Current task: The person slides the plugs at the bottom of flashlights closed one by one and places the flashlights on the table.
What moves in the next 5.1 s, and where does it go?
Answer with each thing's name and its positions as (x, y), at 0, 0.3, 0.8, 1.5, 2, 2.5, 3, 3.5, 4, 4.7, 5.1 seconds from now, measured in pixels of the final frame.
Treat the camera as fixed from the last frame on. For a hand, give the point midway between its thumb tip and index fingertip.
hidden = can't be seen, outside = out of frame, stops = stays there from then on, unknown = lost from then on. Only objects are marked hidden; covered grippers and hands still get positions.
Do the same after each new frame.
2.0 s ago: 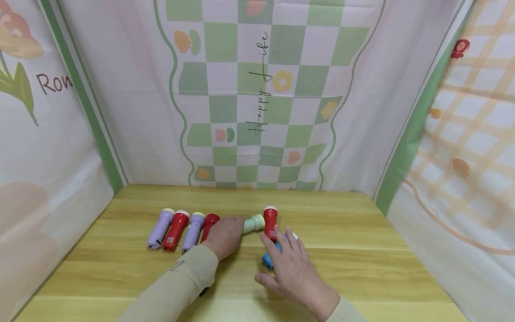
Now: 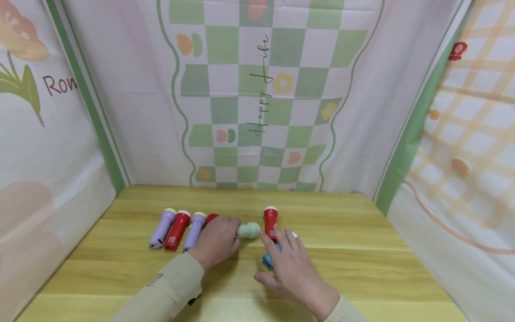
pale green flashlight: (245, 231) (244, 232) (239, 231) (244, 236) (251, 243) (254, 246) stops
left hand: (247, 233) (247, 231) (246, 228) (252, 231) (261, 237) (266, 242) (268, 243) stops
right hand: (268, 252) (268, 252) (268, 249) (265, 241) (265, 239) (266, 238) (269, 237) (270, 237) (268, 237) (265, 241) (266, 243)

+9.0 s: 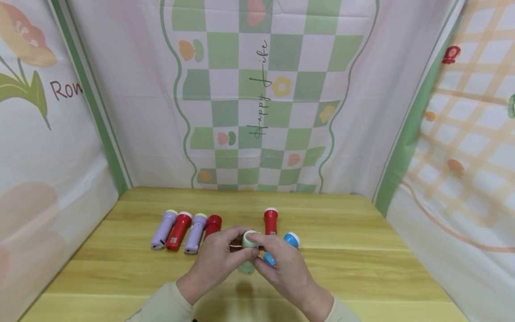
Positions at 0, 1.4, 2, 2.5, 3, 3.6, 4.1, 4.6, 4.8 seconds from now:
pale green flashlight: (249, 249) (251, 246) (249, 243) (240, 236) (236, 227) (234, 227) (233, 230) stops
left hand: (269, 243) (271, 239) (268, 243) (257, 236) (251, 230) (250, 236) (247, 240) (250, 241) (249, 246)
right hand: (259, 247) (262, 240) (260, 242) (265, 241) (270, 240) (271, 241) unknown

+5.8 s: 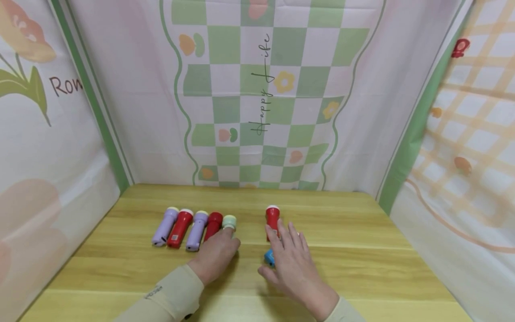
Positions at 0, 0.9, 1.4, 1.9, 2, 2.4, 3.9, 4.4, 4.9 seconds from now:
blue flashlight: (271, 255) (271, 255) (271, 255) (271, 255) (271, 255) (271, 255) (288, 247) stops
left hand: (243, 249) (241, 249) (242, 249) (254, 245) (258, 244) (274, 251) (294, 264) stops

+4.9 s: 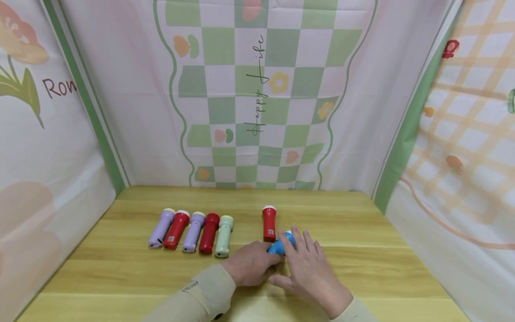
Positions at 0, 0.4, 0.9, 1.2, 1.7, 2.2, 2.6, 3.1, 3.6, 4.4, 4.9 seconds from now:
blue flashlight: (278, 247) (278, 248) (278, 249) (275, 250) (271, 251) (266, 250) (264, 251) (263, 252) stops
left hand: (292, 267) (291, 270) (291, 270) (290, 266) (287, 266) (281, 262) (279, 257) (275, 251) (273, 249) (275, 252) (276, 246)
right hand: (284, 253) (283, 253) (283, 255) (283, 256) (283, 255) (280, 254) (279, 254) (277, 250) (274, 246) (272, 242) (271, 241)

